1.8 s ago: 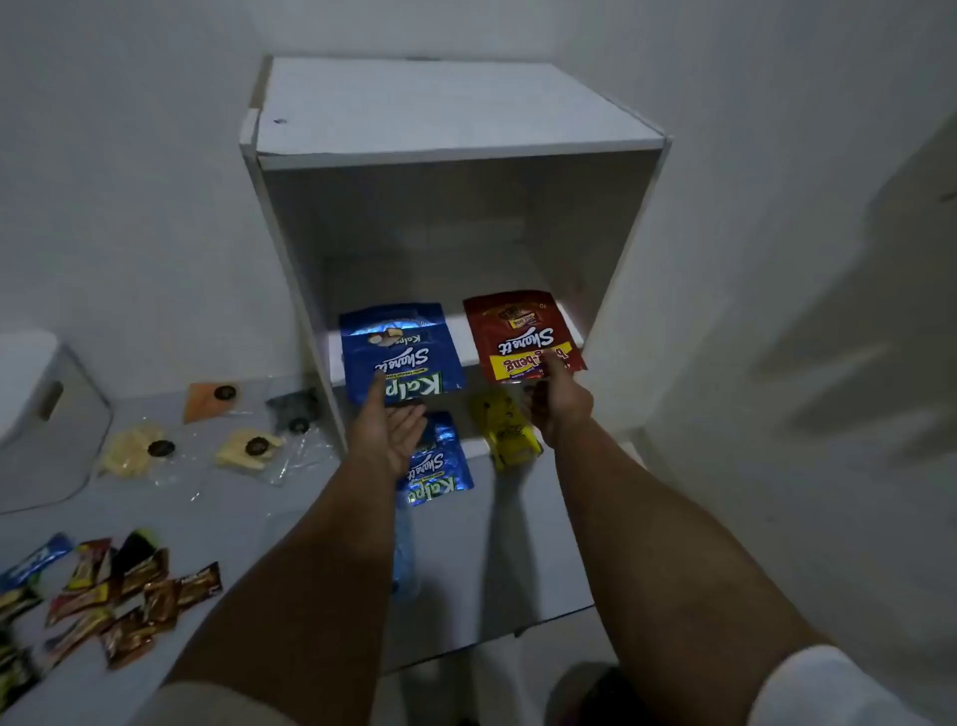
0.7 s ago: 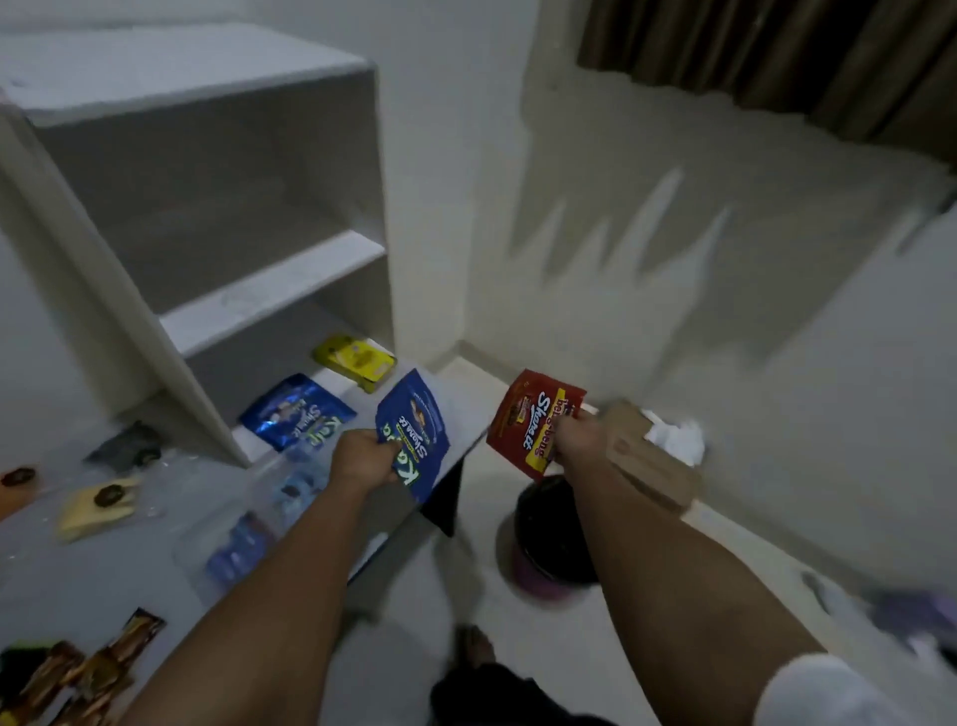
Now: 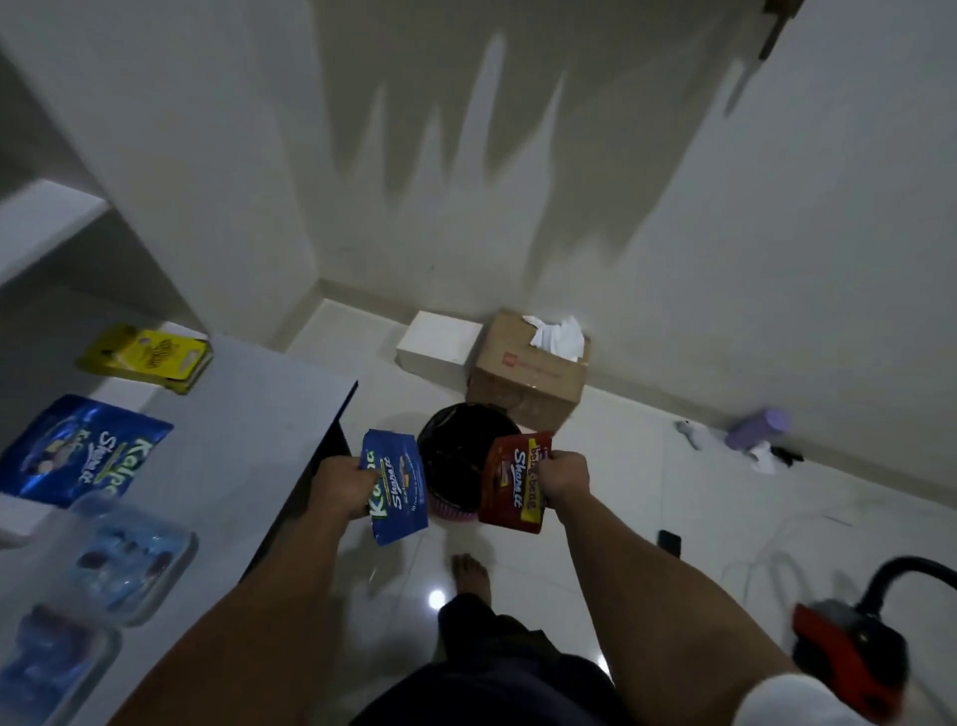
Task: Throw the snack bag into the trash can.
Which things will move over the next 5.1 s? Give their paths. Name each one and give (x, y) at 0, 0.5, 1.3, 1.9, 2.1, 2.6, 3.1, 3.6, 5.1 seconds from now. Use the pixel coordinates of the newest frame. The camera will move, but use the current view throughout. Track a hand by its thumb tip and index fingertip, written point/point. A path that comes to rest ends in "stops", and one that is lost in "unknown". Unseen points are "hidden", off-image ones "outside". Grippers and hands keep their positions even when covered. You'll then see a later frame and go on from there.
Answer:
blue Kalpa snack bag: (393, 485) (440, 496) (490, 490) (490, 490) (490, 490) (490, 490) hidden hidden hidden
red Beng-Beng snack bag: (514, 481) (506, 482) (464, 479) stops
blue Kalpa snack bag: (82, 452) (82, 452) (82, 452) (82, 452) (82, 452) (104, 463) (122, 489) (130, 482) (447, 503)
yellow snack package: (148, 356) (148, 356) (148, 356) (148, 356) (148, 356) (155, 360) (153, 366) (167, 367) (521, 447)
left hand: (375, 484)/(378, 485) (443, 434)/(440, 444) (418, 381)/(423, 384) (214, 457)/(217, 471) (152, 466)/(144, 481) (87, 445)/(53, 469) (105, 451)/outside (64, 470)/(46, 493) (454, 454)/(456, 451)
right hand: (541, 471)/(530, 472) (535, 417)/(524, 420) (490, 372)/(487, 384) (328, 396)/(329, 394) (281, 392)/(284, 390) (164, 352)/(174, 341) (138, 364)/(169, 336) (150, 362)/(173, 361) (532, 443)/(536, 445)

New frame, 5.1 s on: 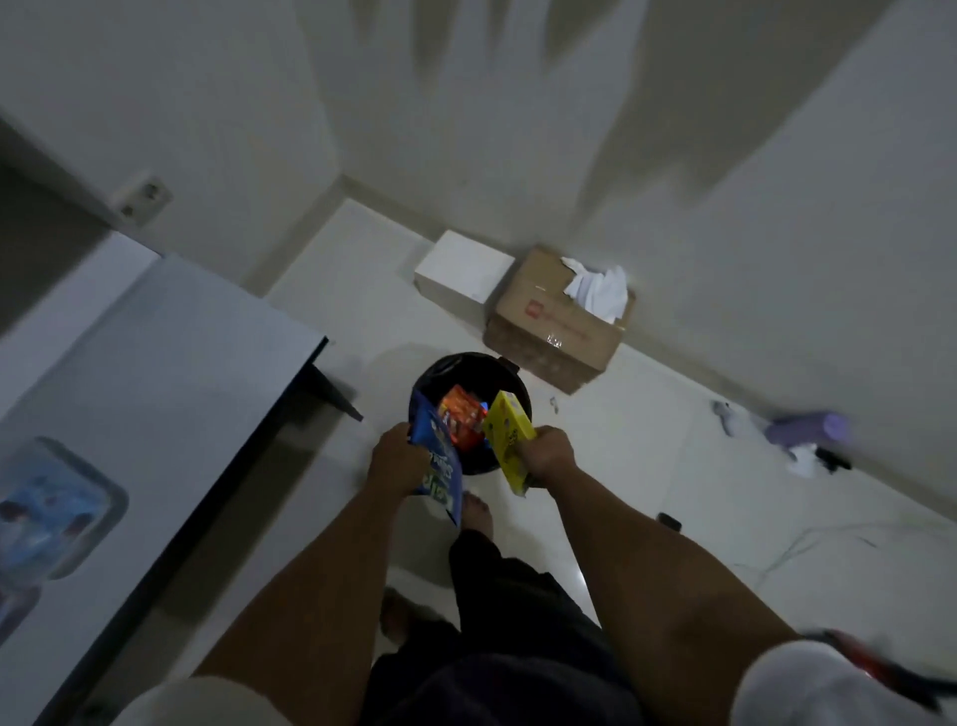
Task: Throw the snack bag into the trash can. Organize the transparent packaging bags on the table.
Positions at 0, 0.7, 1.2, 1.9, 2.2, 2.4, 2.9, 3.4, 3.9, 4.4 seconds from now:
blue Kalpa snack bag: (437, 455) (444, 428) (444, 428) hidden hidden hidden hidden hidden hidden hidden
yellow snack package: (510, 439) (463, 421) (463, 421) hidden hidden hidden hidden hidden hidden hidden
left hand: (415, 454)/(421, 447) (425, 402)/(405, 397) (190, 542)/(177, 532) outside outside outside outside outside outside outside
right hand: (516, 450)/(523, 449) (489, 390)/(494, 394) (302, 457)/(305, 439) outside outside outside outside outside outside outside

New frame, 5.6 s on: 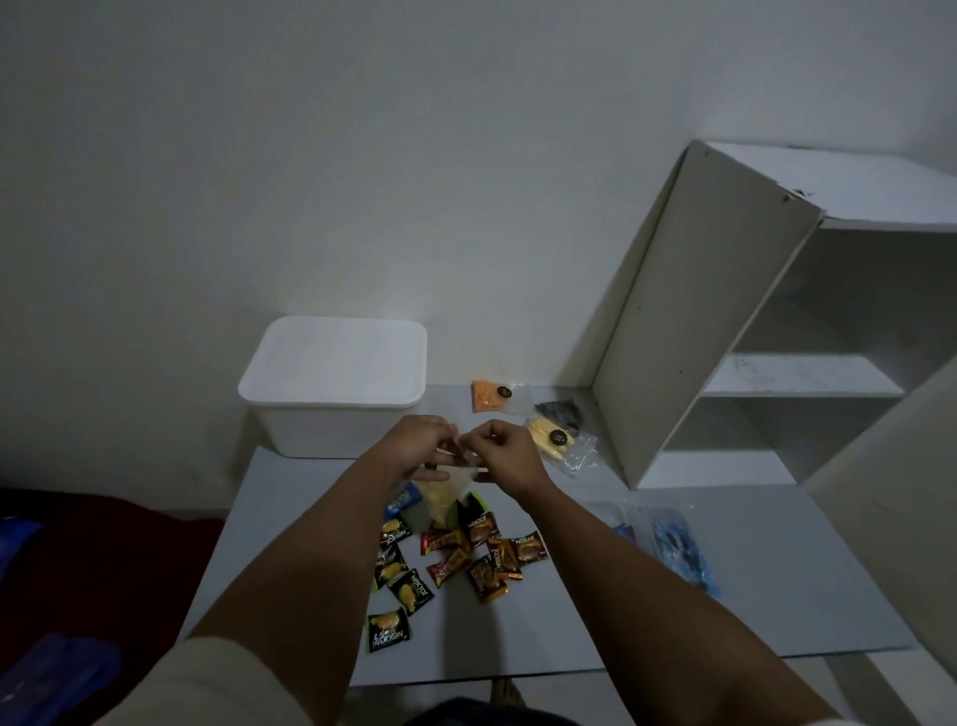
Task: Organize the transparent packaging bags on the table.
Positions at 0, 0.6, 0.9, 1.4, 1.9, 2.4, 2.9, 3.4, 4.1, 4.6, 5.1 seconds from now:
clear bag of pale yellow snacks: (444, 485) (458, 446) (451, 426) (451, 426) (436, 435) (451, 441) (440, 435) (440, 440) (477, 445) (519, 447) (616, 452)
left hand: (453, 430)/(462, 443) (446, 442)/(438, 472) (426, 413)/(423, 408) (432, 373)/(435, 362) (425, 368)/(426, 384) (454, 378)/(447, 397) (446, 370)/(446, 379) (443, 378)/(438, 386) (468, 376)/(472, 397) (493, 371)/(504, 386) (614, 371)/(600, 400)
right hand: (464, 439)/(470, 451) (495, 422)/(483, 423) (495, 407)/(471, 416) (472, 388)/(458, 396) (481, 382)/(480, 384) (478, 391)/(473, 392) (474, 387)/(480, 388) (480, 383)/(485, 386) (510, 390)/(504, 393) (568, 391)/(561, 398) (659, 402)/(649, 409)

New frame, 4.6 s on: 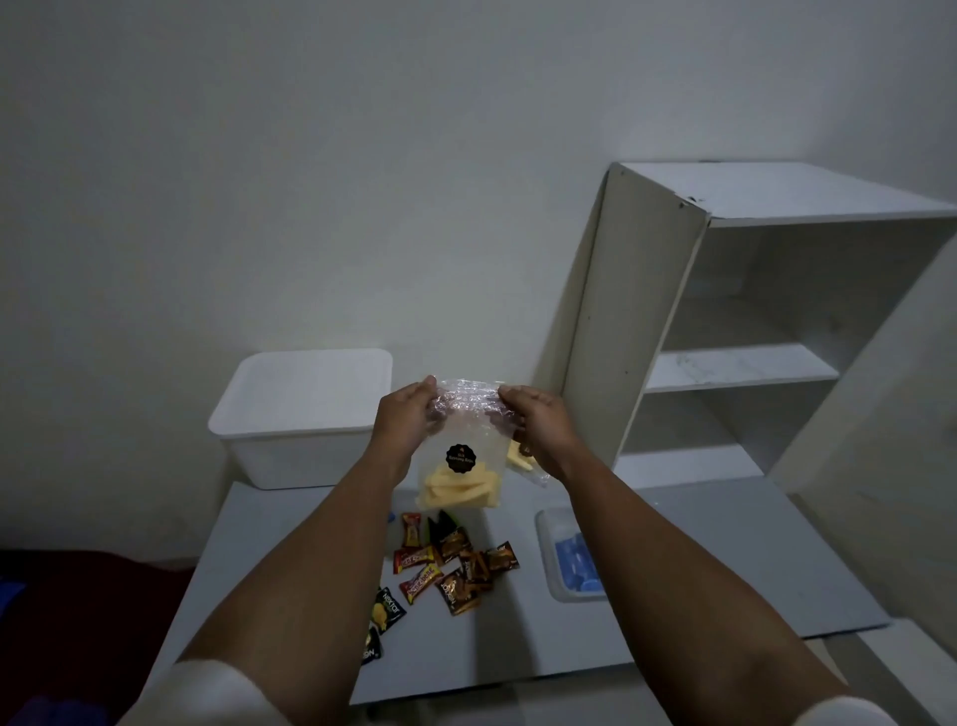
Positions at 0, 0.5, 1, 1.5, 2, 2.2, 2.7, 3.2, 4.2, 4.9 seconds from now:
clear bag of pale yellow snacks: (462, 451) (563, 447) (635, 466) (639, 471) (637, 463) (636, 460) (631, 457) (625, 453) (511, 411) (425, 379)
left hand: (432, 382)/(446, 396) (541, 372)/(534, 400) (587, 404)/(600, 417) (590, 409)/(603, 418) (598, 394)/(610, 418) (603, 393)/(614, 415) (606, 405)/(618, 421) (603, 398)/(606, 423) (481, 395)/(488, 400) (430, 395)/(401, 392)
right hand: (502, 394)/(495, 401) (589, 398)/(583, 405) (613, 414)/(605, 416) (616, 406)/(603, 415) (617, 404)/(608, 416) (615, 407)/(615, 417) (614, 398)/(607, 406) (601, 392)/(600, 395) (522, 401)/(516, 395) (444, 392)/(439, 389)

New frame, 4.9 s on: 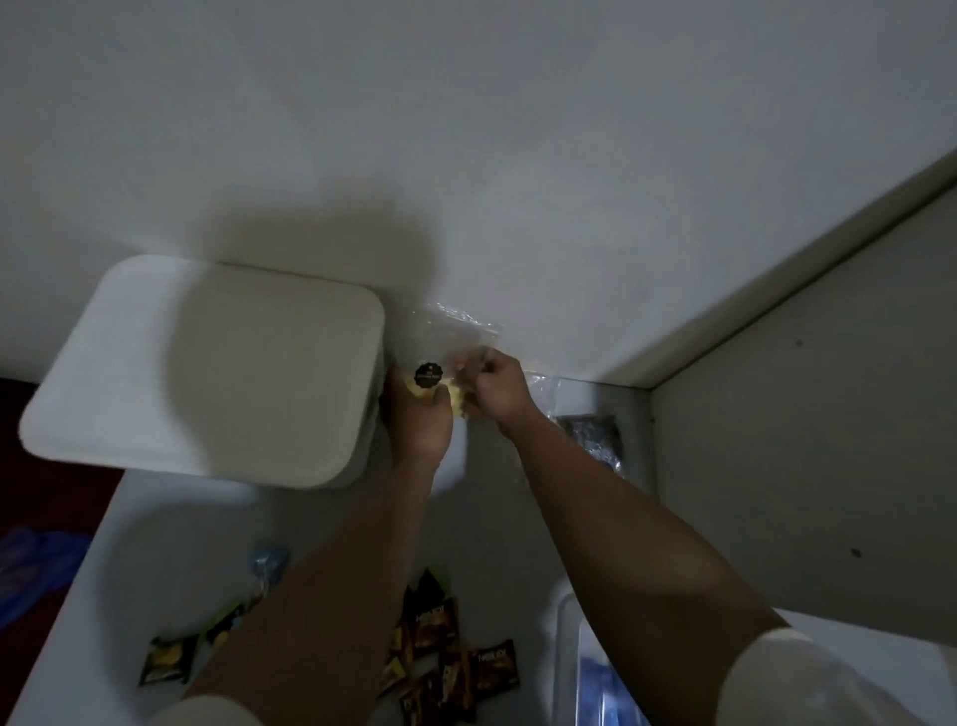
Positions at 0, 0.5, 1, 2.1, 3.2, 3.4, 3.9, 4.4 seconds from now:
clear bag of orange snacks: (487, 392) (487, 392) (508, 391) (602, 602) outside outside (387, 718) (354, 686)
left hand: (443, 388)/(397, 360) (448, 399)/(420, 384) (501, 421)/(482, 392) (598, 539)/(603, 565) outside outside (362, 697)/(381, 690) (278, 623)/(313, 654)
right hand: (468, 378)/(461, 375) (502, 379)/(496, 365) (541, 406)/(554, 402) (621, 555)/(603, 554) outside outside (420, 722)/(427, 680) (408, 678)/(398, 676)

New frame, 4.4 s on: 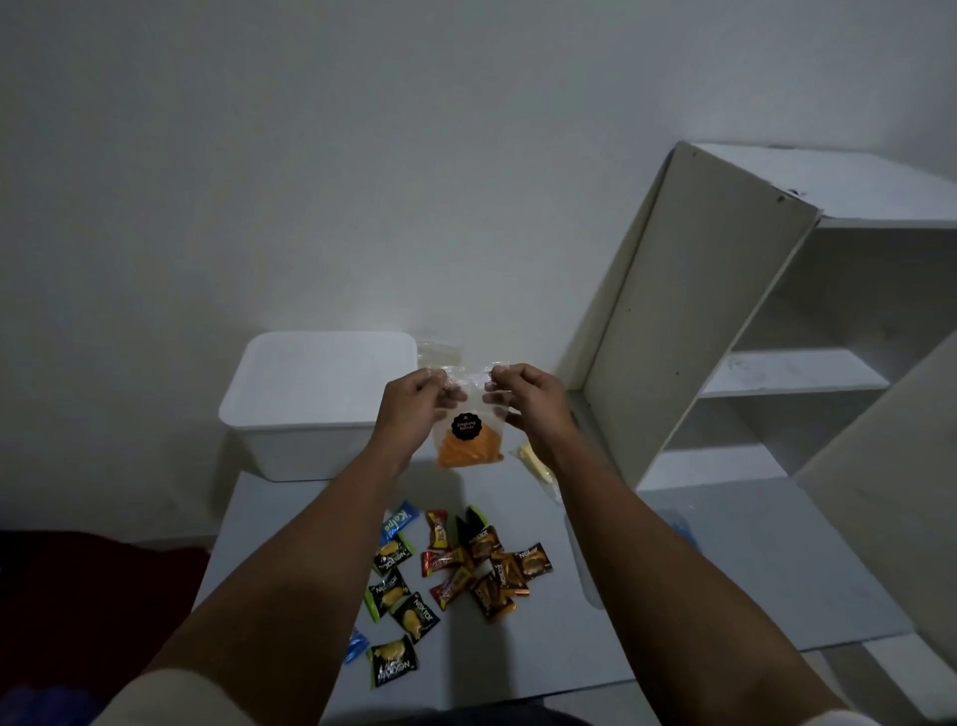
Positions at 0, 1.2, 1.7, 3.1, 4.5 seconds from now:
clear bag of orange snacks: (468, 425) (457, 430) (466, 426) (449, 423) (507, 422)
left hand: (439, 376)/(454, 388) (427, 373)/(445, 390) (425, 364)/(422, 391) (453, 357)/(452, 378) (493, 401)/(499, 408)
right hand: (496, 372)/(491, 382) (483, 376)/(478, 388) (478, 377)/(474, 385) (470, 384)/(469, 390) (529, 405)/(526, 402)

